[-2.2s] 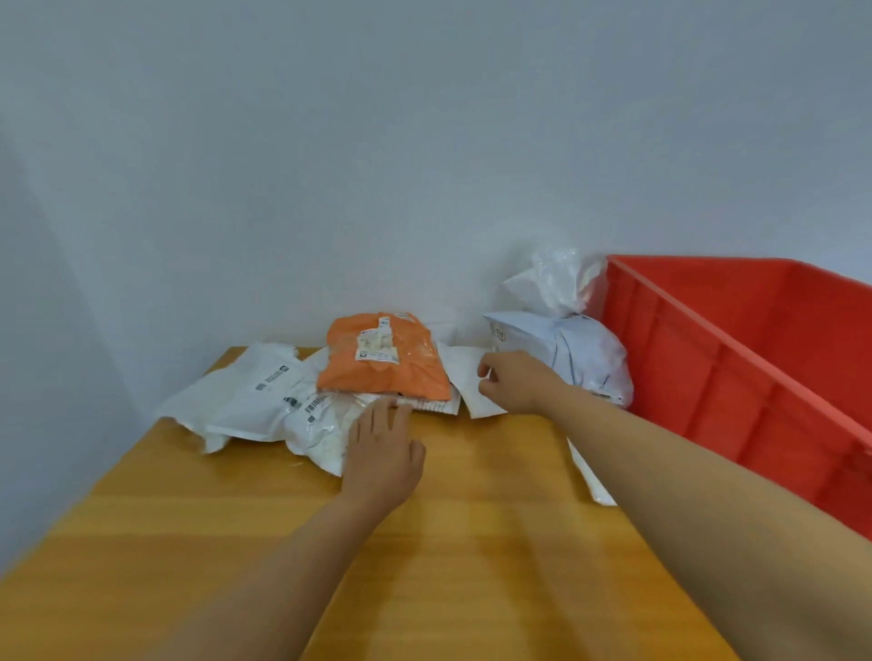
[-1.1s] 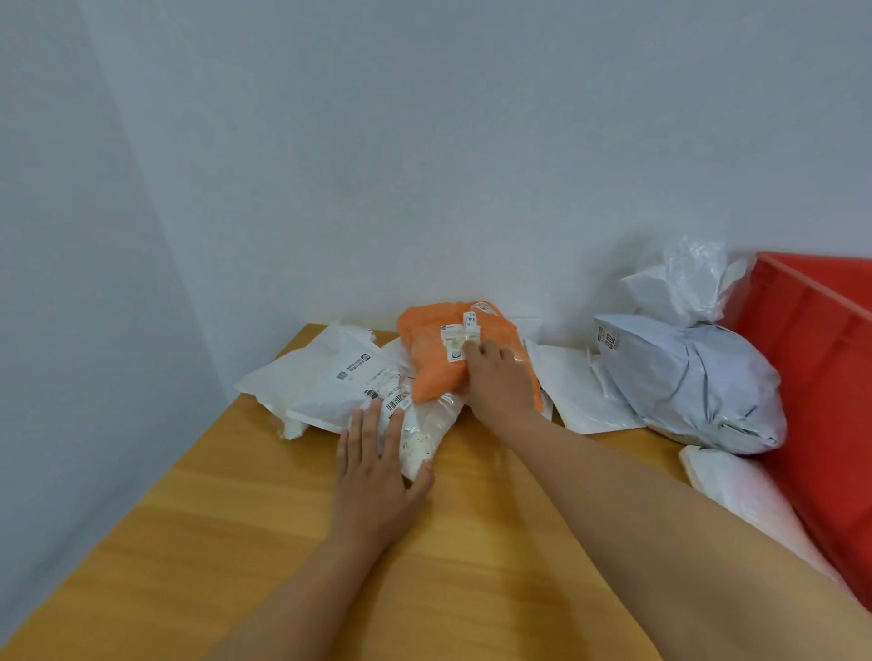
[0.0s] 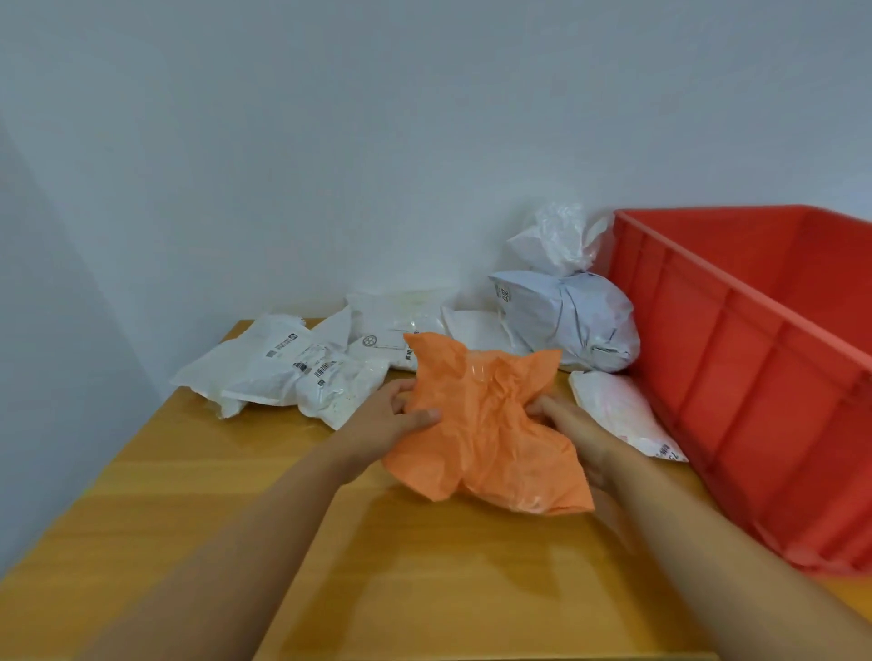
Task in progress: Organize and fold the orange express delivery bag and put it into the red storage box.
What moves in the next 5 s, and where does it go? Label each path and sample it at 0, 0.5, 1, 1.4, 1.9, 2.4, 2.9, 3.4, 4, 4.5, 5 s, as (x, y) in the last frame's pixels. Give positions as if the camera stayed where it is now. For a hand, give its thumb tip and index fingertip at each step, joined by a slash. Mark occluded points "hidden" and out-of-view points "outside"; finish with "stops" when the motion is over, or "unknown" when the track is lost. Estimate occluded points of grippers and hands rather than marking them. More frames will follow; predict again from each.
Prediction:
orange delivery bag: (486, 428) (471, 440) (467, 419) (477, 441) (470, 472) (480, 448) (448, 391) (455, 366) (452, 361) (469, 392) (475, 417)
left hand: (443, 406)/(427, 381) (404, 409)/(397, 382) (394, 398)/(418, 410) (392, 344)/(420, 368) (389, 379)/(411, 388) (417, 395)/(425, 404) (385, 391)/(382, 360) (385, 349)/(391, 330) (395, 333)/(399, 335) (383, 320)/(375, 317) (363, 316)/(367, 321)
right hand: (519, 411)/(510, 405) (521, 423)/(521, 417) (531, 400)/(520, 408) (536, 379)/(521, 394) (535, 376)/(521, 389) (562, 378)/(548, 383) (556, 401)/(548, 371) (522, 353)/(519, 332) (527, 310)/(534, 285) (549, 294)/(538, 309) (562, 314)/(549, 329)

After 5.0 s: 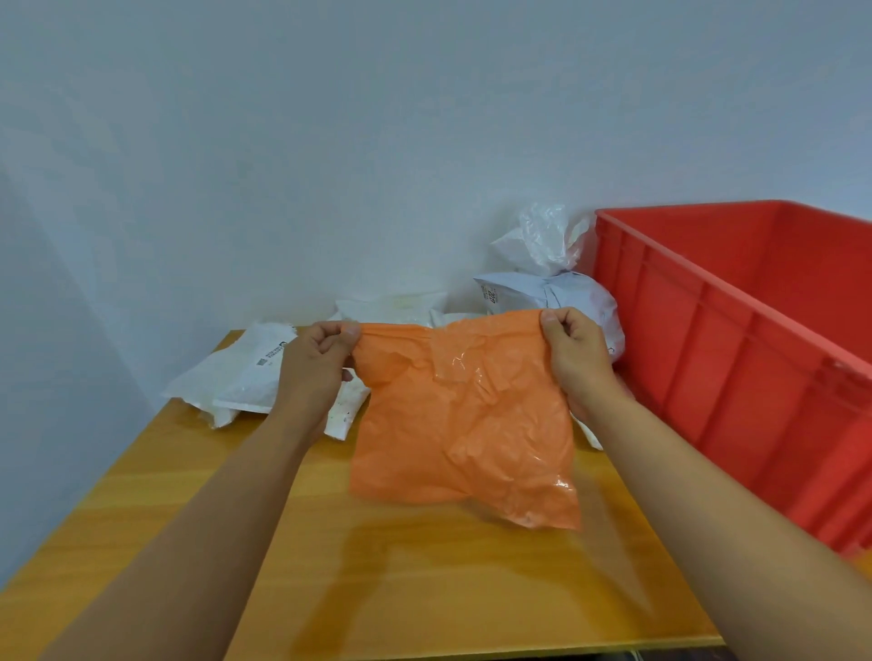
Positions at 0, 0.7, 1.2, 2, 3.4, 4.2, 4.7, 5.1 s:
orange delivery bag: (463, 416) (464, 445) (452, 462) (451, 489) (470, 513) (456, 479) (457, 469) (459, 467)
left hand: (350, 321)/(354, 326) (367, 336)/(375, 344) (388, 379)/(395, 389) (388, 389)/(377, 400) (470, 484)/(439, 433) (466, 493)/(425, 423) (458, 506)/(430, 425) (458, 489)/(435, 421)
right hand: (544, 313)/(533, 328) (546, 344)/(539, 357) (547, 399)/(548, 405) (491, 332)/(511, 357) (518, 486)/(538, 471) (464, 512)/(467, 415) (465, 511)/(472, 422) (462, 498)/(479, 418)

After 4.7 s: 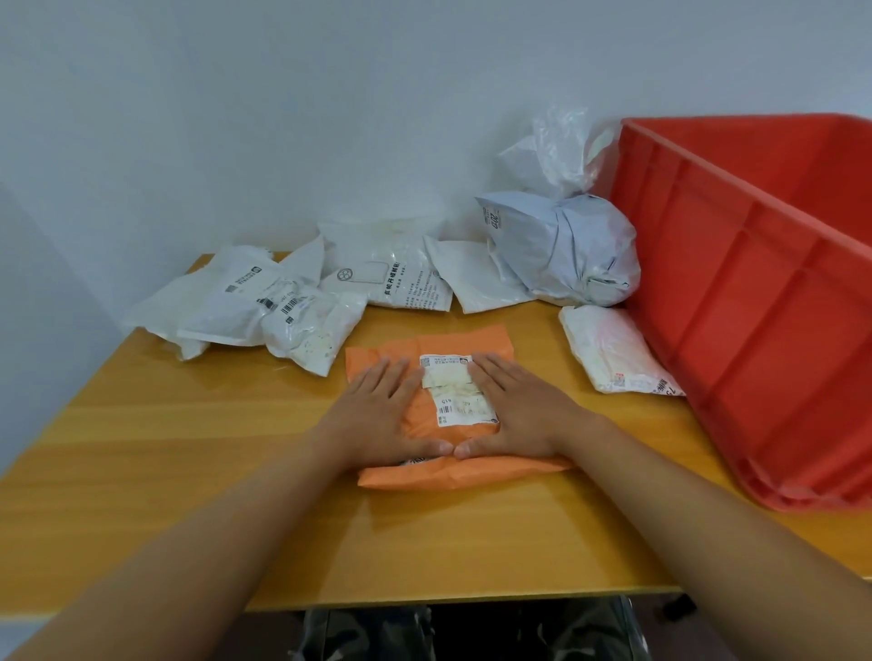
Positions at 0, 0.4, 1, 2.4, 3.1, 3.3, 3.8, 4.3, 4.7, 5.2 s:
orange delivery bag: (450, 409) (451, 407) (451, 409) (465, 420) (462, 421) (462, 420) (467, 457) (442, 368) (464, 242) (445, 393)
left hand: (449, 448)/(421, 362) (450, 431)/(426, 358) (446, 458)/(444, 398) (441, 357)/(436, 326) (431, 361)/(414, 327) (429, 360)/(412, 330) (400, 359)/(399, 356) (349, 273)/(351, 274) (310, 230)/(340, 237) (376, 384)/(362, 341)
right hand: (456, 452)/(467, 359) (453, 439)/(475, 356) (445, 475)/(444, 394) (447, 369)/(440, 330) (467, 363)/(473, 327) (465, 365)/(472, 328) (473, 375)/(481, 349) (483, 335)/(488, 330) (522, 218)/(527, 221) (463, 451)/(468, 440)

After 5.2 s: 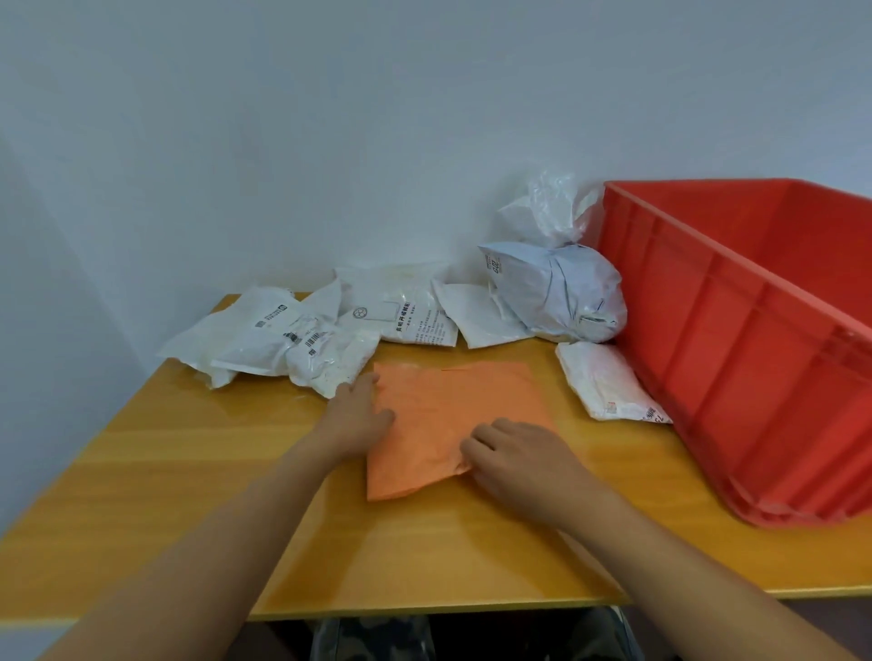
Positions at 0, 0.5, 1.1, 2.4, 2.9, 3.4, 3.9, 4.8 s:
orange delivery bag: (454, 420) (453, 420) (453, 420) (462, 436) stops
left hand: (390, 412)/(376, 373) (442, 450)/(426, 404) (448, 448)/(419, 394) (457, 400)/(447, 361) (456, 417)/(446, 368) stops
right hand: (471, 472)/(475, 462) (448, 461)/(454, 409) (457, 459)/(466, 401) (442, 421)/(446, 364) (454, 419)/(461, 365) (470, 414)/(485, 359) (452, 430)/(467, 367) (466, 448)/(489, 381)

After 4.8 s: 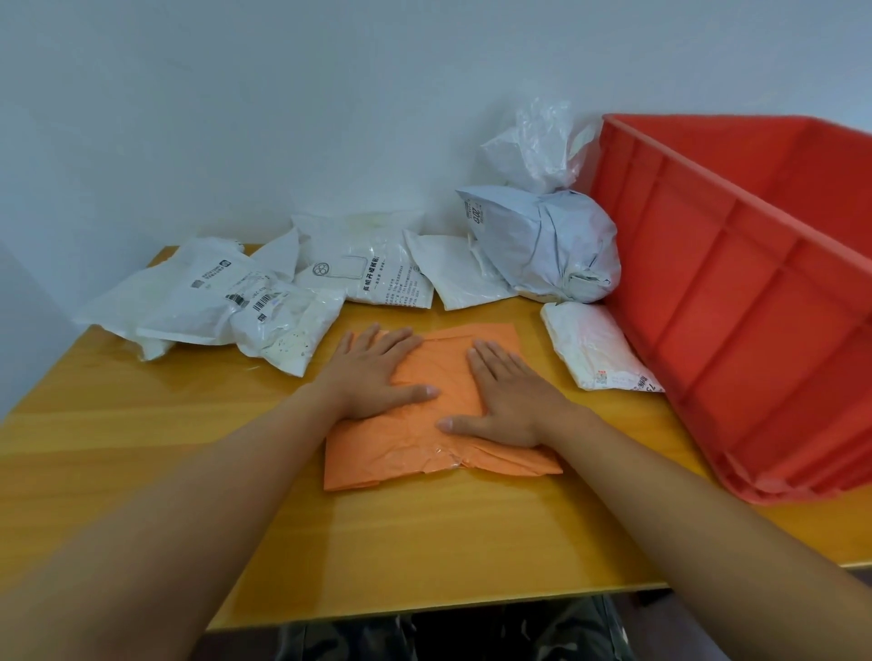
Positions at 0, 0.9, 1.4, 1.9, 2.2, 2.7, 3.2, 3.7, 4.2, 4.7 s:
left hand: (433, 389)/(421, 333) (434, 389)/(421, 332) (436, 387)/(417, 328) (444, 410)/(405, 357) (431, 417)/(387, 363) (427, 423)/(383, 364) (438, 397)/(423, 342) (435, 399)/(417, 346) (440, 397)/(418, 347) (376, 364)/(375, 361)
right hand: (442, 424)/(468, 346) (429, 440)/(465, 370) (438, 439)/(479, 371) (437, 440)/(479, 371) (437, 440)/(478, 370) (437, 442)/(478, 371) (411, 429)/(427, 348) (417, 425)/(439, 348) (421, 423)/(450, 346) (442, 472)/(421, 425)

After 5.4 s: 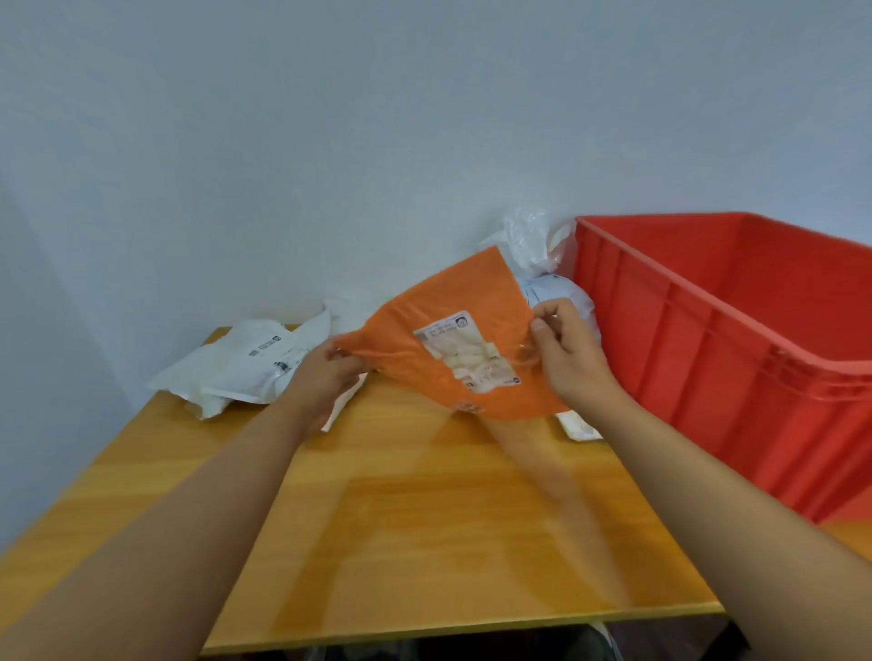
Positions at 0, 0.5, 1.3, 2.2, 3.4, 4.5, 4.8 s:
orange delivery bag: (466, 342) (490, 351) (428, 333) (559, 172) (719, 279) (666, 327) (669, 295)
left hand: (375, 361)/(373, 338) (401, 310)/(408, 308) (383, 303)/(390, 313) (492, 134)/(501, 149) (660, 215)/(657, 223) (614, 224)/(628, 219) (567, 243)/(579, 237)
right hand: (537, 323)/(529, 326) (553, 312)/(552, 308) (467, 315)/(467, 306) (628, 162)/(625, 149) (749, 326)/(751, 317) (707, 339)/(701, 367) (714, 290)/(703, 297)

